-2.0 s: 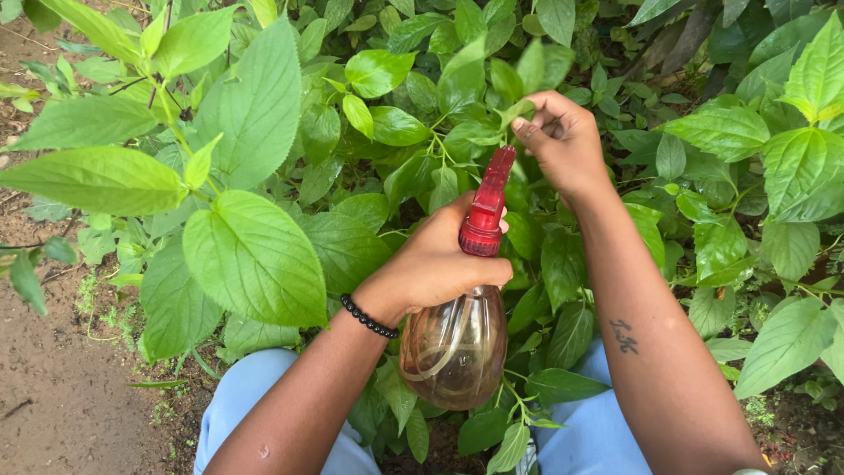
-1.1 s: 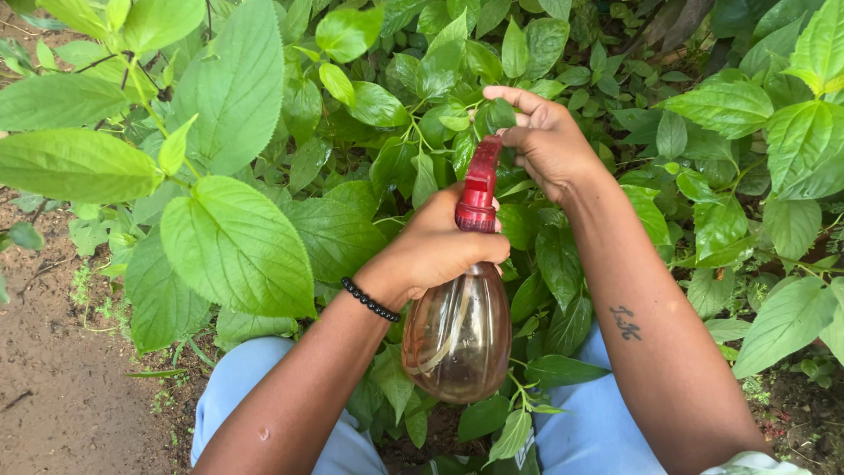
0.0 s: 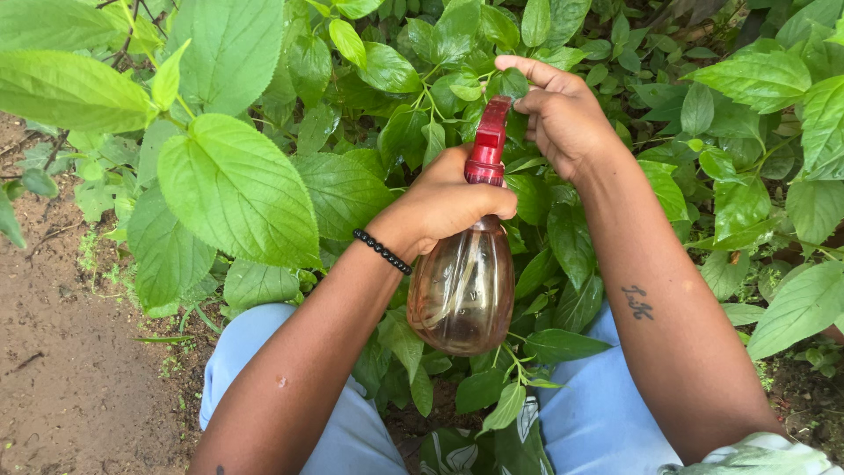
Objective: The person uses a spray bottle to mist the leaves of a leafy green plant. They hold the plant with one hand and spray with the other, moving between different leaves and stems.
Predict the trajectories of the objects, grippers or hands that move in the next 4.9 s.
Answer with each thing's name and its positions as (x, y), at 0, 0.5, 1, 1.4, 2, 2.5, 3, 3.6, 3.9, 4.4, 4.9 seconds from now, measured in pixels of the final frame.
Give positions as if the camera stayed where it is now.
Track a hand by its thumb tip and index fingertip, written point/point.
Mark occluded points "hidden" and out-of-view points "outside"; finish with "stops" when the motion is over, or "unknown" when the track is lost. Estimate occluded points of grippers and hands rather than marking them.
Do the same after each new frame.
clear spray bottle with red trigger head: (471, 244) (459, 242) (461, 243) (460, 243) (466, 253) (463, 250) (457, 245) (453, 236) (451, 231) (444, 233) (442, 238)
left hand: (510, 207)/(500, 190) (500, 208)/(497, 166) (502, 212)/(500, 164) (501, 212)/(499, 161) (508, 223)/(508, 179) (505, 218)/(505, 177) (499, 216)/(494, 184) (494, 204)/(486, 177) (490, 202)/(483, 158) (481, 203)/(475, 156) (481, 209)/(479, 156)
right hand: (518, 106)/(497, 61) (510, 85)/(514, 60) (503, 91)/(510, 76) (511, 107)/(519, 76) (515, 90)/(498, 93) (523, 88)/(499, 80) (517, 97)/(502, 85) (511, 102)/(493, 89) (512, 85)/(501, 83) (525, 80)/(513, 48) (471, 93)/(484, 61)

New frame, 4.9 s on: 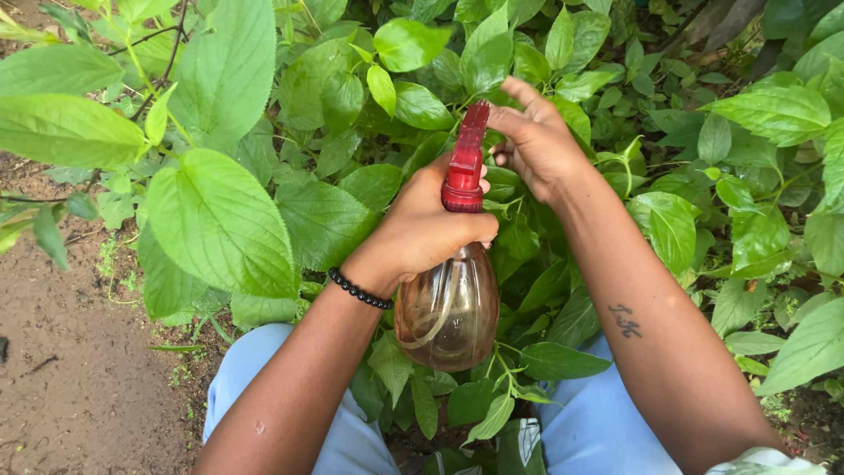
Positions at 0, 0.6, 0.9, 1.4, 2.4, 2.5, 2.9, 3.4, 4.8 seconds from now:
left hand: (493, 229)/(493, 176) (492, 230)/(489, 194) (490, 229)/(486, 201) (481, 226)/(476, 193) (484, 234)/(480, 190) (484, 232)/(480, 189) (483, 233)/(479, 193) (487, 240)/(485, 205) (481, 236)/(483, 189)
right hand: (486, 113)/(499, 81) (468, 130)/(457, 117) (472, 132)/(459, 123) (484, 115)/(474, 112) (490, 148)/(497, 121) (488, 138)/(496, 125) (478, 162)/(477, 136) (500, 127)/(479, 99) (466, 143)/(467, 130)

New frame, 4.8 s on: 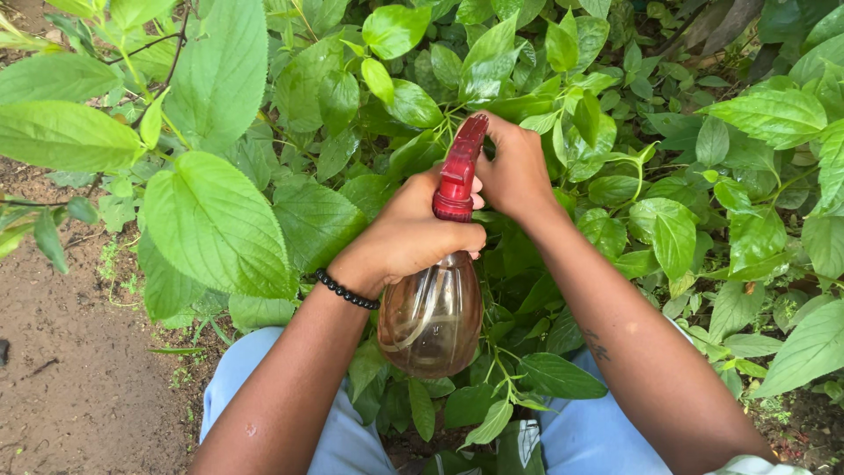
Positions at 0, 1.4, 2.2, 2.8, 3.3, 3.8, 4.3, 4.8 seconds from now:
clear spray bottle with red trigger head: (442, 264) (440, 263) (436, 262) (433, 257) (432, 247) (432, 179) (449, 158) (494, 196)
left hand: (481, 238)/(483, 192) (479, 235)/(476, 210) (474, 234)/(468, 213) (468, 225)/(461, 206) (466, 221)/(458, 185) (457, 179)/(425, 88) (487, 178)/(434, 62) (464, 211)/(456, 67)
right hand: (467, 146)/(467, 133) (470, 150)/(473, 98) (487, 116)/(471, 96) (487, 124)/(473, 98) (489, 126)/(479, 100) (470, 165)/(483, 84) (437, 277)/(477, 72) (457, 204)/(493, 86)

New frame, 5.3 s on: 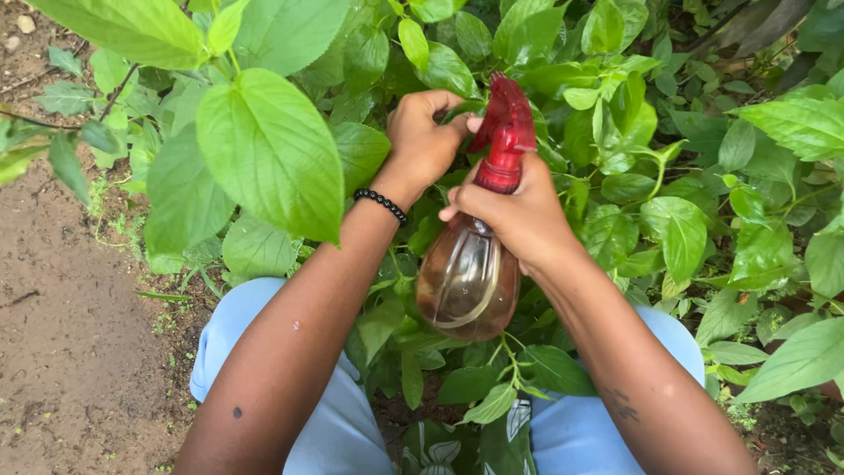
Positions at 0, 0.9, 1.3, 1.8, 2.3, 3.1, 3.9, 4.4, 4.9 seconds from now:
clear spray bottle with red trigger head: (483, 224) (468, 245) (472, 235) (466, 248) (459, 265) (459, 259) (457, 267) (460, 261) (480, 253)
left hand: (476, 116)/(468, 114) (449, 97)/(440, 92) (446, 111)/(443, 109) (447, 110)/(454, 95) (450, 129)/(467, 94) (443, 135)/(466, 89) (441, 133)/(456, 68) (458, 113)/(445, 100) (435, 117)/(447, 96)
right hand: (460, 195)/(469, 126) (445, 232)/(452, 165) (445, 225)/(453, 155) (438, 227)/(444, 166) (433, 239)/(442, 189) (436, 242)/(442, 182) (428, 250)/(434, 194) (431, 256)/(436, 182) (457, 245)/(463, 167)

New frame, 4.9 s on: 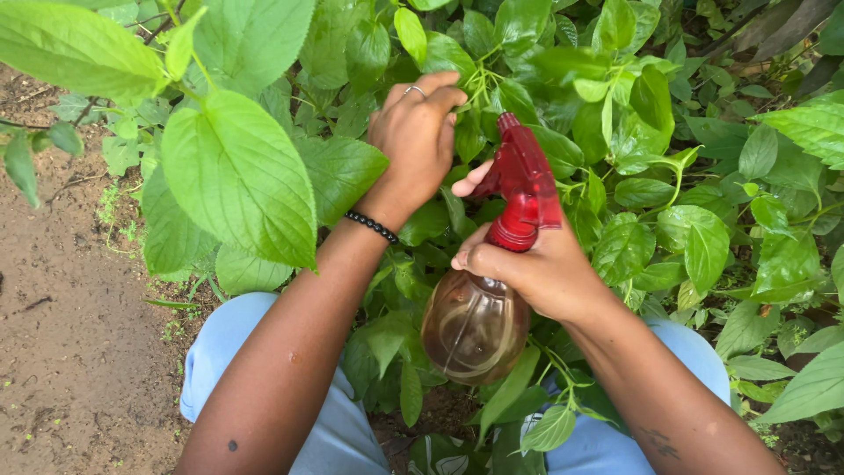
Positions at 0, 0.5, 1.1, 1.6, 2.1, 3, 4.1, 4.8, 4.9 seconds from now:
clear spray bottle with red trigger head: (494, 264) (495, 259) (487, 265) (483, 267) (480, 268) (485, 261) (573, 188) (581, 166) (582, 164)
left hand: (447, 121)/(460, 100) (449, 138)/(451, 127) (449, 105)/(442, 79) (454, 125)/(462, 108) (449, 129)/(477, 94) (453, 132)/(477, 86) (470, 107)/(481, 117) (434, 84)/(493, 106) (414, 76)/(482, 93)
right hand: (471, 256)/(478, 175) (470, 247)/(477, 179) (463, 254)/(469, 182) (456, 258)/(457, 193) (454, 257)/(458, 202) (458, 248)/(462, 184) (559, 175)/(616, 92) (587, 138)/(671, 61) (552, 160)/(674, 46)

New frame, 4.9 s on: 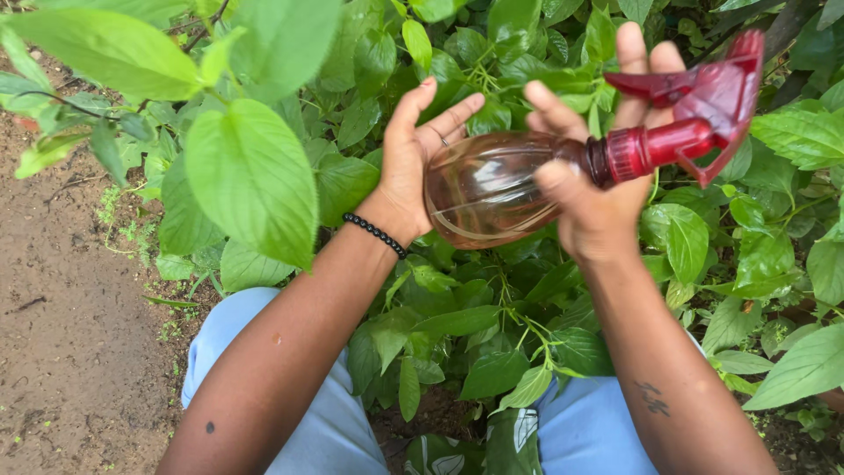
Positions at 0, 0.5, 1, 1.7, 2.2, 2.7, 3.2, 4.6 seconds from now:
clear spray bottle with red trigger head: (580, 165) (569, 197) (533, 234) (462, 283) (460, 287) (459, 292) (463, 286) (513, 249)
left hand: (423, 78)/(485, 97) (495, 126)/(489, 86) (408, 167)/(391, 120) (403, 164)/(405, 156) (410, 126)/(411, 149) (409, 114)/(422, 134) (402, 113)/(418, 136) (419, 177)/(435, 154)
right hand: (553, 158)/(666, 56) (553, 180)/(598, 89) (511, 240)/(522, 135) (438, 289)/(424, 192) (436, 291)/(416, 214) (438, 300)/(413, 220) (438, 289)/(420, 221) (491, 258)/(468, 178)

